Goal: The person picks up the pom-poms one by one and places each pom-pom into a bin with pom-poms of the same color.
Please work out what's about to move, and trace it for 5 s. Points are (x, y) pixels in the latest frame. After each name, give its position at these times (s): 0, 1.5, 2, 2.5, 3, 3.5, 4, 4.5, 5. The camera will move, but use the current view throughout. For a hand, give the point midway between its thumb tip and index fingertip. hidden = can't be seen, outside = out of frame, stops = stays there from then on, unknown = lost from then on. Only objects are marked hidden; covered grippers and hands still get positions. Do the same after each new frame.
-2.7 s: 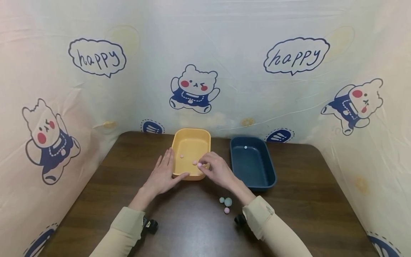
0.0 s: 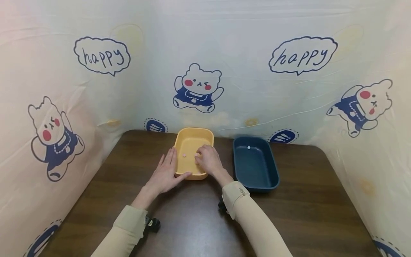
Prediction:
pink pom-pom: (229, 211) (229, 211) (229, 211) (229, 210) (229, 210) (227, 211) (227, 212) (225, 208) (227, 200)
right hand: (190, 155) (206, 182) (218, 199) (221, 209) (220, 211) (219, 214) (219, 215) (218, 210) (219, 201)

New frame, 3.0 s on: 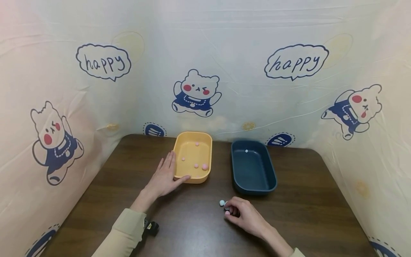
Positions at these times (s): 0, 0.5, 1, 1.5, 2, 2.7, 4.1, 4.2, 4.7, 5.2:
pink pom-pom: (227, 213) (225, 214) (225, 215) (224, 211) (226, 202) (220, 186) (205, 164) (204, 163) (199, 159) (199, 157)
right hand: (219, 214) (218, 217) (218, 218) (217, 213) (217, 204) (212, 187) (197, 166) (197, 165) (192, 160) (192, 158)

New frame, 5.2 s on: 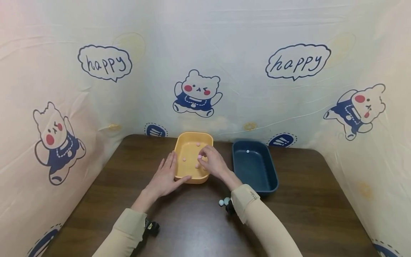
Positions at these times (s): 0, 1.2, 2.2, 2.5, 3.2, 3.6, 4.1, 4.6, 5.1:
pink pom-pom: (200, 157) (196, 159) (183, 151) stops
right hand: (192, 158) (188, 161) (205, 160) (218, 162) (248, 165) (253, 167) (254, 168) (259, 173) (259, 173)

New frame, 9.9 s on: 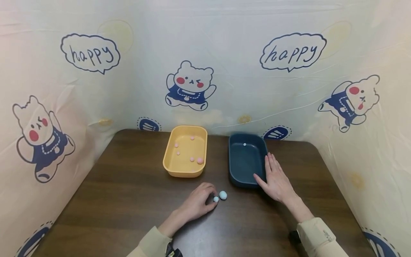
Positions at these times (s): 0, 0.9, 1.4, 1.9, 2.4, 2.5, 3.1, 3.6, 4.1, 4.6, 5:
small light blue pom-pom: (216, 199) (212, 197) (212, 195) (217, 190) (227, 178) (228, 176) (238, 164) (244, 162) (246, 160) (241, 164) (237, 166)
left hand: (211, 201) (207, 199) (206, 197) (213, 192) (223, 180) (224, 177) (233, 166) (239, 163) (241, 161) (242, 163) (239, 164)

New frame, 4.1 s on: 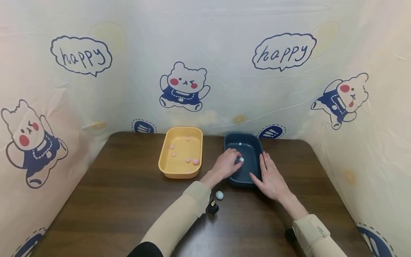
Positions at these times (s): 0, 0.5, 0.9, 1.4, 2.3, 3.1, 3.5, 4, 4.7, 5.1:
small light blue pom-pom: (241, 160) (237, 163) (233, 166) (228, 169) stops
left hand: (236, 161) (238, 163) (235, 163) (227, 170) (212, 193) (214, 197) (215, 196) (215, 198) (214, 199) (212, 202)

